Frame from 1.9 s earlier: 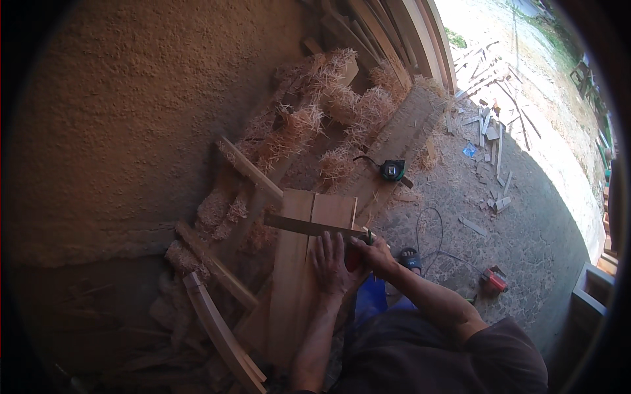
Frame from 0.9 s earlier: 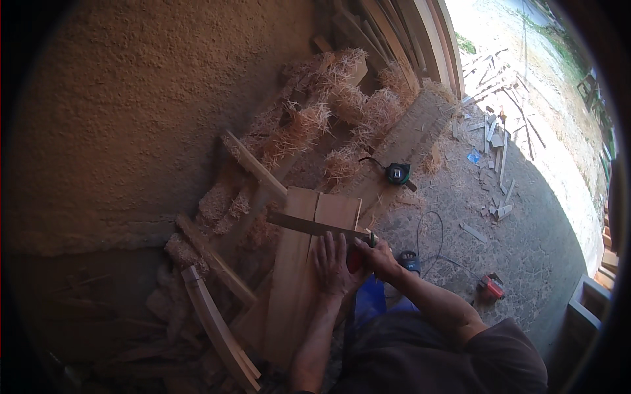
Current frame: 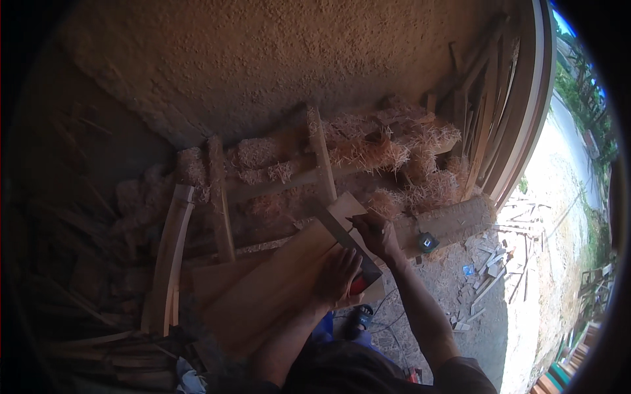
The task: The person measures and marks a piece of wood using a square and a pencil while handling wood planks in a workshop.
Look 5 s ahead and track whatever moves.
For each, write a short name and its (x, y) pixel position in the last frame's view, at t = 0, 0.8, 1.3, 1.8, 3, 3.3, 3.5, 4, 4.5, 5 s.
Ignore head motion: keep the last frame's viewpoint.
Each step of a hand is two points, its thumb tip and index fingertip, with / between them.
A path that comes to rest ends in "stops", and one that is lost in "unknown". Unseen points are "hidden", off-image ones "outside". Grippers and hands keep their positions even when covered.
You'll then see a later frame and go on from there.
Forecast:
steel try square with red handle: (352, 244) (352, 248) (372, 243) (465, 285) (405, 300) (409, 312) (416, 309) (425, 309) (430, 327) (426, 316)
green carpenter pencil: (359, 221) (393, 276) (388, 295) (432, 325) hidden hidden hidden hidden hidden hidden
wide wooden plank with dark crack streak: (289, 278) (289, 278) (291, 278) (294, 270) (279, 265) (264, 274) (249, 267) (165, 230) (186, 233) (181, 232)
left hand: (361, 294)/(357, 256) (363, 294)/(357, 257) (353, 293)/(349, 263) (293, 312)/(293, 292) (254, 278)/(233, 270) (259, 277)/(237, 274) (238, 275)/(216, 273) (149, 239)/(141, 245) (157, 239)/(157, 245) (166, 232)/(154, 227)
right hand: (359, 220)/(356, 218) (392, 275)/(393, 277) (391, 261)/(383, 268) (457, 299)/(459, 292) (412, 310)/(416, 309) (412, 309)/(418, 313) (418, 310)/(424, 310) (428, 320)/(427, 302) (436, 313)/(440, 320) (434, 301)/(439, 309)

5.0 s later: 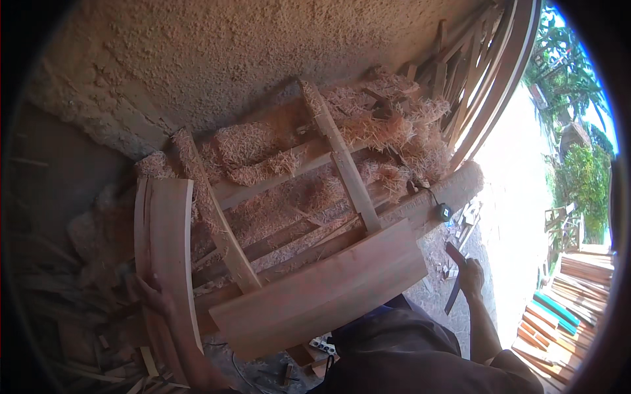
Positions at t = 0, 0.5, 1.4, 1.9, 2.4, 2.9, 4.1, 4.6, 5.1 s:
steel try square with red handle: (456, 276) (421, 273) (391, 270) (392, 256) (391, 244) (389, 242) (385, 236) stops
green carpenter pencil: hidden hidden (407, 286) (408, 269) (411, 266) (409, 264) (397, 210) (392, 209) (418, 276)
wide wooden plank with dark crack streak: (168, 264) (164, 283) stops
wide pale wooden plank: (320, 291) (320, 291) (321, 282) (335, 276) (325, 276) stops
left hand: (153, 274)/(136, 272) (384, 299)/(390, 293) (348, 302)/(358, 276) (378, 295)/(376, 257) (386, 278)/(389, 247) (387, 278)/(390, 247) (392, 284)/(396, 249) stops
right hand: (460, 262)/(465, 267) (423, 301)/(425, 291) (400, 290)/(395, 287) (400, 268)/(395, 269) (403, 261)/(396, 270) (400, 260)/(394, 268) (391, 210)/(386, 204) (384, 206)/(379, 202) (415, 275)/(417, 276)

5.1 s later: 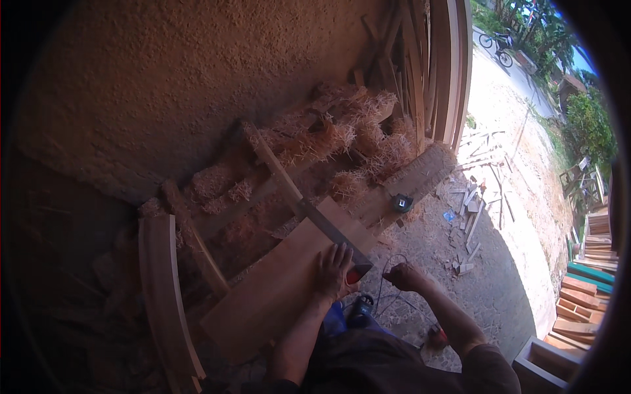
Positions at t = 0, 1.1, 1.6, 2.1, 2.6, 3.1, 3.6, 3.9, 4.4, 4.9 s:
steel try square with red handle: (341, 239) (266, 316) (269, 282) (247, 295) (246, 292) (246, 293) (249, 292) (249, 291) (250, 293) (252, 297)
green carpenter pencil: (389, 275) (274, 243) (294, 227) (285, 259) (289, 257) (288, 258) (291, 258) (276, 258) (220, 278) (231, 295)
left hand: (357, 286)/(350, 249) (281, 332)/(286, 334) (285, 300)/(285, 302) (263, 312)/(270, 309) (256, 308)/(264, 309) (256, 310)/(265, 309) (259, 306)/(266, 307) (260, 306)/(267, 307) (259, 307)/(265, 309) (259, 307)/(263, 312)
right hand: (384, 273)/(391, 275) (274, 253)/(272, 244) (287, 234)/(301, 222) (280, 258)/(271, 259) (282, 256)/(273, 257) (281, 255)/(271, 257) (283, 254)/(274, 256) (272, 259)/(266, 257) (202, 268)/(216, 277) (241, 309)/(239, 304)

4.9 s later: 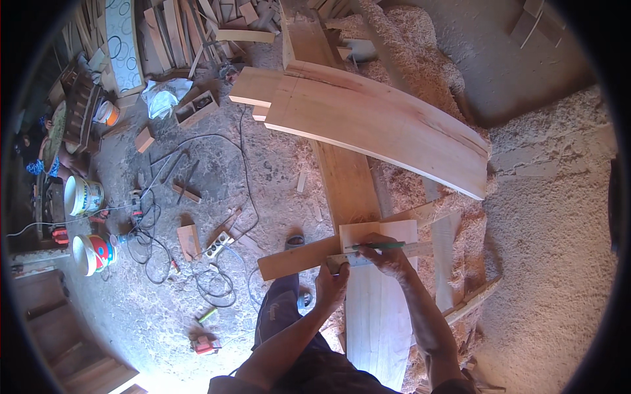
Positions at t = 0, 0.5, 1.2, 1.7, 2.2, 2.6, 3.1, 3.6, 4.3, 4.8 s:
steel try square with red handle: (361, 259) (358, 258) (371, 257) (361, 270) (392, 362) (380, 378) outside outside (402, 349) (389, 354)
green carpenter pencil: (380, 246) (371, 244) (441, 239) (374, 284) (377, 382) (359, 390) outside outside (381, 353) (371, 376)
wide pale wooden plank: (379, 307) (379, 307) (379, 307) (379, 307) (379, 307) (374, 321) (405, 338) (396, 302) (375, 313) (375, 313)
left hand: (348, 266)/(335, 258) (347, 265)/(333, 259) (346, 265)/(333, 260) (347, 277)/(336, 273) (331, 309)/(355, 298) (343, 300)/(365, 299) (398, 314)/(411, 298) (425, 272)/(409, 255) (397, 330)/(420, 328) (405, 338)/(420, 330)
right hand: (358, 251)/(363, 248) (353, 255)/(353, 250) (422, 245)/(423, 243) (367, 285)/(376, 267) (384, 374)/(388, 373) (366, 387)/(372, 388) outside outside (390, 354)/(393, 358) (383, 374)/(383, 376)

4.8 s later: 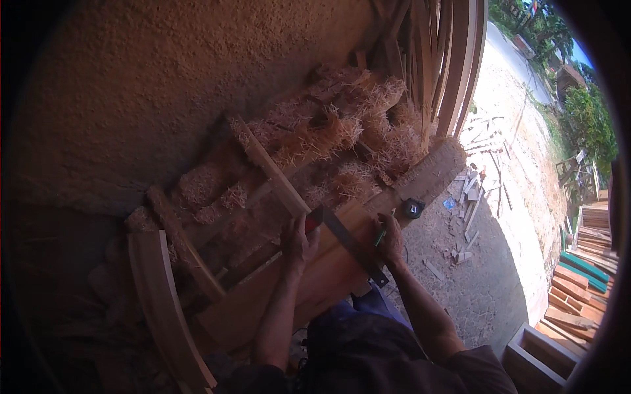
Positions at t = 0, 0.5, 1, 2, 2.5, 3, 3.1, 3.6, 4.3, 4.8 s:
steel try square with red handle: (343, 236) (343, 238) (347, 236) (347, 236) (347, 235) (347, 237) (347, 237) (347, 237) (348, 237) (319, 201)
green carpenter pencil: (380, 237) (386, 237) (390, 243) (389, 244) (388, 243) (392, 232) (380, 226) (360, 217) (413, 295) (394, 281)
left hand: (318, 229)/(305, 213) (324, 227)/(309, 212) (326, 231)/(312, 215) (327, 230)/(313, 217) (326, 230)/(312, 215) (324, 229)/(313, 215) (323, 228)/(312, 215) (323, 225)/(311, 213) (324, 221)/(312, 210) (285, 219)/(278, 220)
right hand: (375, 223)/(379, 217) (378, 222)/(379, 218) (381, 227)/(381, 222) (379, 229)/(381, 223) (380, 228)/(380, 223) (383, 222)/(380, 217) (375, 217)/(371, 213) (351, 217)/(348, 212) (407, 295)/(406, 295) (390, 276)/(391, 281)

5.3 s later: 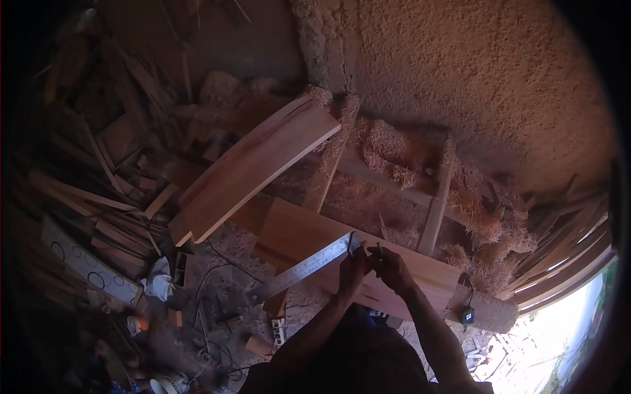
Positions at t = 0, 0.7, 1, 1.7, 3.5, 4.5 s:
steel try square with red handle: (317, 260) (308, 233) (304, 239) (294, 236) (289, 248) (299, 252)
green carpenter pencil: (381, 253) (352, 208) (346, 218) (337, 219) (290, 209) (273, 250)
left hand: (358, 247)/(366, 245) (345, 235)/(339, 216) (348, 232)/(340, 215) (335, 230)/(329, 214) (308, 220)/(318, 207) (344, 220)/(337, 207)
right hand: (371, 258)/(369, 251) (342, 215)/(340, 215) (340, 226)/(338, 223) (331, 224)/(329, 222) (285, 211)/(283, 214) (273, 258)/(272, 255)

